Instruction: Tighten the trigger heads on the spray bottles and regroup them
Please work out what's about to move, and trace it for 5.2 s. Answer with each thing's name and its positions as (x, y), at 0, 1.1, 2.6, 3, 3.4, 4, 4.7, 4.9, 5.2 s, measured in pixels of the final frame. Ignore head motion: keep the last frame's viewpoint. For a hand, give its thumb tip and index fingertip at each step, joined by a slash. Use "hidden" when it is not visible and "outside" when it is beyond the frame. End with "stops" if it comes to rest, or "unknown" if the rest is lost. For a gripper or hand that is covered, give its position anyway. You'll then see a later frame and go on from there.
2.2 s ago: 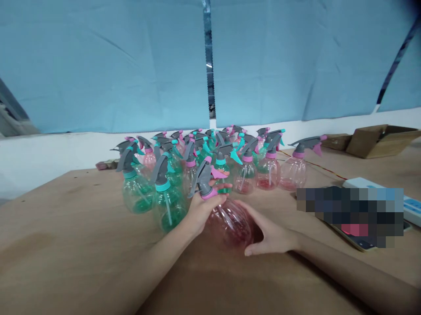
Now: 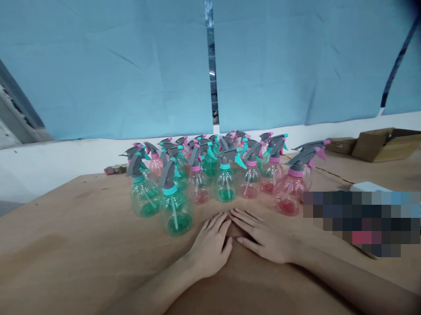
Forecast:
green spray bottle: (175, 206) (175, 206) (224, 216) (229, 219) stops
left hand: (229, 239)/(232, 220) (216, 207)/(222, 187) (229, 189)/(225, 190) (227, 191)/(220, 180) (226, 196)/(228, 184) (228, 196)/(229, 183) (226, 196)/(227, 186) (226, 196)/(227, 185) (225, 197)/(226, 188)
right hand: (238, 243)/(229, 217) (242, 241)/(231, 221) (238, 250)/(235, 206) (242, 252)/(239, 206) (242, 255)/(238, 209) stops

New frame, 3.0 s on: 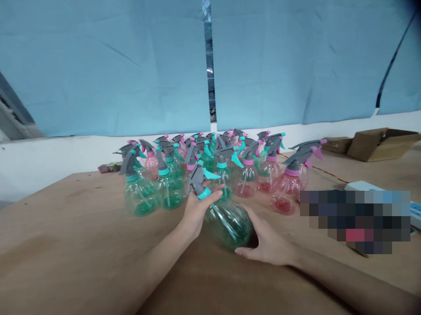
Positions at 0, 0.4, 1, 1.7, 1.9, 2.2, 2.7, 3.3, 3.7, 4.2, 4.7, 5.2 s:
green spray bottle: (225, 219) (225, 221) (225, 221) (225, 222) (225, 222) (225, 222) (228, 219) (247, 205) (254, 197) (258, 193) (259, 191) (260, 190)
left hand: (223, 190)/(215, 179) (221, 196)/(224, 184) (224, 196)/(225, 183) (221, 196)/(223, 185) (221, 196)/(223, 184) (221, 196)/(222, 187) (230, 195)/(220, 180) (240, 221)/(235, 198) (241, 223)/(240, 202) (241, 226)/(240, 202) (241, 227)/(240, 203) (237, 235)/(235, 209)
right hand: (238, 251)/(235, 205) (238, 255)/(234, 208) (237, 258)/(233, 210) (238, 257)/(233, 210) (237, 257)/(233, 210) (238, 256)/(234, 209) (240, 250)/(239, 201) (244, 223)/(256, 189) (252, 214)/(254, 185) (253, 209)/(256, 182) (255, 207)/(258, 180) (246, 228)/(240, 198)

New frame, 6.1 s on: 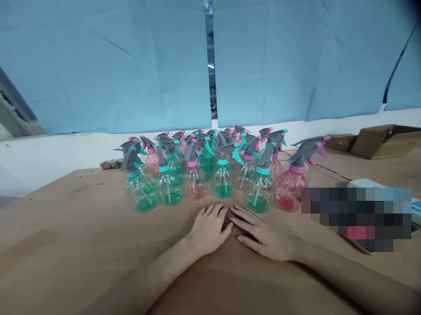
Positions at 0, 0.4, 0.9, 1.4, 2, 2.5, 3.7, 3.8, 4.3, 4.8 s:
pink spray bottle: (195, 177) (195, 177) (196, 182) (223, 216) (224, 213) (224, 216) (224, 217) (224, 217) (225, 218) (209, 203)
left hand: (231, 225)/(228, 211) (200, 169)/(183, 151) (197, 169)/(186, 157) (230, 193)/(222, 177) (221, 187)/(222, 174) (226, 188)/(222, 187) (222, 193)/(224, 185) (223, 193)/(226, 184) (225, 195)/(225, 186) (212, 185)/(214, 177)

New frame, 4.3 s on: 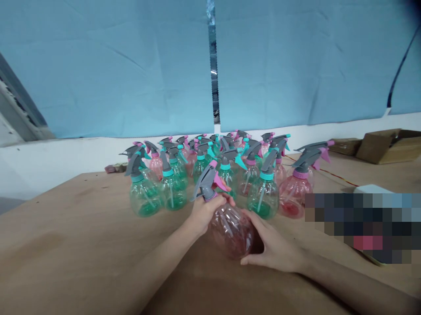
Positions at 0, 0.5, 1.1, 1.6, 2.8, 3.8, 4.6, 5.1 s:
pink spray bottle: (228, 224) (212, 209) (201, 189) (203, 179) stops
left hand: (228, 200)/(229, 191) (216, 190)/(217, 182) (210, 187)/(192, 170) (203, 191)/(196, 180) (205, 194)/(200, 184) (238, 249)/(232, 221) (189, 179)/(172, 156) (176, 175)/(163, 166)
right hand: (242, 262)/(237, 211) (243, 248)/(238, 210) (243, 248)/(234, 218) (243, 247)/(233, 219) (242, 247)/(233, 222) (242, 249)/(232, 224) stops

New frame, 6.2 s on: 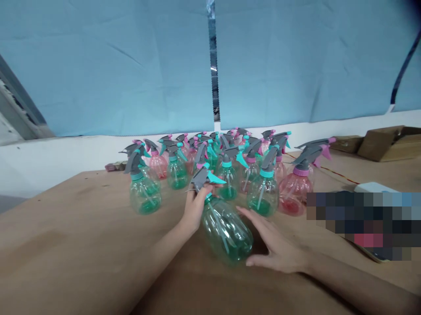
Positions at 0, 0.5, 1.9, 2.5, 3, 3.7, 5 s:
green spray bottle: (224, 226) (228, 228) (229, 230) (230, 231) (230, 231) (176, 209) (178, 184)
left hand: (213, 185)/(216, 179) (225, 189)/(229, 180) (226, 193)/(231, 187) (229, 195)/(233, 192) (231, 196)/(232, 192) (183, 183)/(173, 173) (234, 235)/(243, 218)
right hand: (245, 267)/(237, 209) (248, 265)/(239, 210) (248, 270)/(239, 210) (248, 272)/(239, 209) (247, 272)/(238, 210) (243, 254)/(231, 219) (242, 246)/(230, 222)

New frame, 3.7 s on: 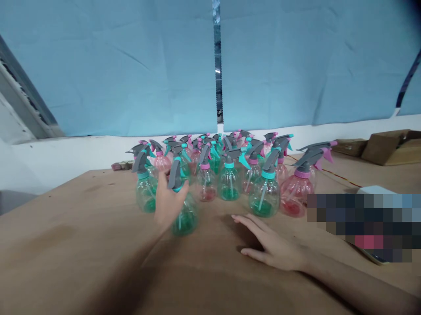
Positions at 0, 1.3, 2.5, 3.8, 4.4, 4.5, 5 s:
green spray bottle: (182, 207) (184, 183) stops
green spray bottle: (147, 188) (147, 188) (147, 188) hidden (222, 220) stops
left hand: (188, 182)/(179, 173) (236, 234)/(245, 218) (171, 160)/(165, 144) unknown

